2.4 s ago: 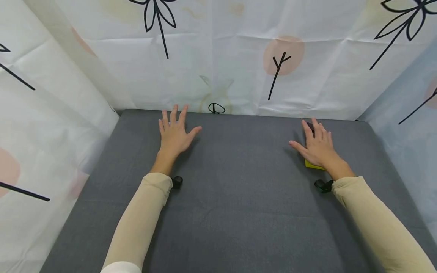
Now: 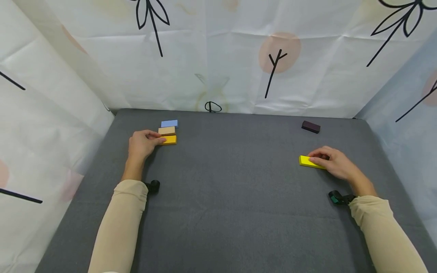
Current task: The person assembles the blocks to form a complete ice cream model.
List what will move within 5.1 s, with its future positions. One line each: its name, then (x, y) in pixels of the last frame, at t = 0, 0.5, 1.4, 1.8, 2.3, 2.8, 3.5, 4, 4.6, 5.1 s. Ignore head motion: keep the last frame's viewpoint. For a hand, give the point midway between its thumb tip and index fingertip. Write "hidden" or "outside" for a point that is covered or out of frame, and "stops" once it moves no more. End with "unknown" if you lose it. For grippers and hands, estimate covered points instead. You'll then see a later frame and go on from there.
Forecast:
long yellow block: (313, 162) (305, 161) (291, 160) (285, 160) (280, 159) (273, 160) (267, 159) (261, 158) (251, 156) (248, 155)
orange block: (168, 140) (172, 140) (191, 139) (198, 138) (206, 137) (215, 135) (227, 136) (235, 135) (243, 134) (246, 135)
left hand: (160, 138) (164, 139) (184, 137) (192, 135) (201, 135) (209, 134) (221, 132) (228, 132) (236, 131) (240, 131)
right hand: (310, 158) (302, 158) (286, 156) (281, 154) (275, 153) (269, 152) (264, 150) (259, 150) (252, 148) (252, 143)

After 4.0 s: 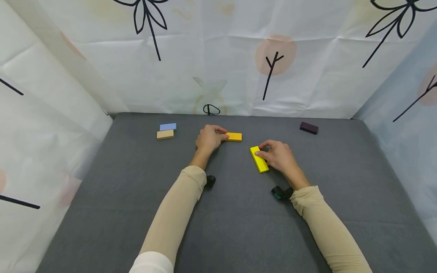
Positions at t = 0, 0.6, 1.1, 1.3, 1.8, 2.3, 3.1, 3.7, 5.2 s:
long yellow block: (259, 159) (250, 157) stops
orange block: (234, 136) (242, 136) (244, 136) (245, 136) (247, 138) stops
left hand: (227, 134) (235, 133) (238, 133) (238, 133) (240, 134) (240, 137) (240, 139) (239, 138) (188, 126)
right hand: (257, 151) (250, 150) (250, 145) (252, 135) (252, 136) (252, 140) (252, 141) (253, 138) (248, 149)

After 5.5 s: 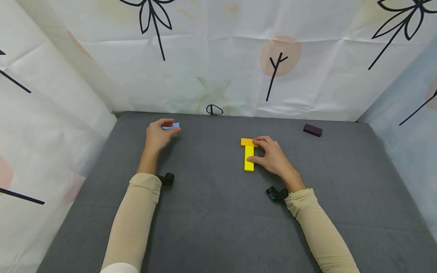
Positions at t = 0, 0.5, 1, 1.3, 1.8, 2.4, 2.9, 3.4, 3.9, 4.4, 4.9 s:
beige wooden block: hidden (169, 133) (169, 133) (171, 134) (176, 135) (188, 134) (199, 133) (209, 133) (219, 133) (233, 134) (242, 135)
left hand: (175, 124) (163, 128) (161, 131) (163, 132) (167, 136) (180, 134) (192, 132) (202, 131) (212, 131) (228, 133) (236, 134)

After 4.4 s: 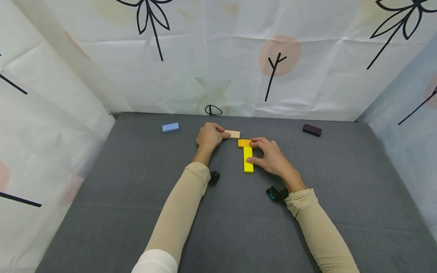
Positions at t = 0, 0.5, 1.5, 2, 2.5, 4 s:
beige wooden block: (232, 134) (241, 135) (246, 136) stops
left hand: (226, 133) (235, 134) (240, 136) (239, 135) (231, 127) (171, 119)

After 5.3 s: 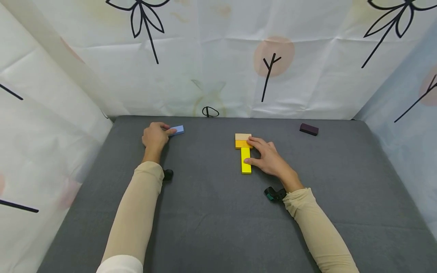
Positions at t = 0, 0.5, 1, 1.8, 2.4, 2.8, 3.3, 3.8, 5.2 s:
light blue block: (176, 130) (187, 129) (198, 129) (213, 129) (222, 129) (228, 130) (232, 130) (236, 130) (244, 131)
left hand: (170, 128) (181, 127) (194, 127) (210, 127) (219, 127) (224, 127) (227, 129) (231, 128) (239, 127)

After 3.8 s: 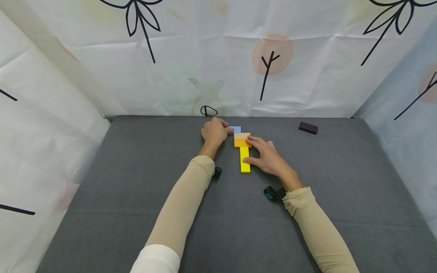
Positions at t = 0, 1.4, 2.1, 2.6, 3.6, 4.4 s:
light blue block: (234, 130) (243, 130) stops
left hand: (230, 127) (238, 126) (239, 131) (248, 139) (251, 154) unknown
right hand: (245, 151) (245, 150) (247, 147) (271, 132) (306, 126) (313, 128)

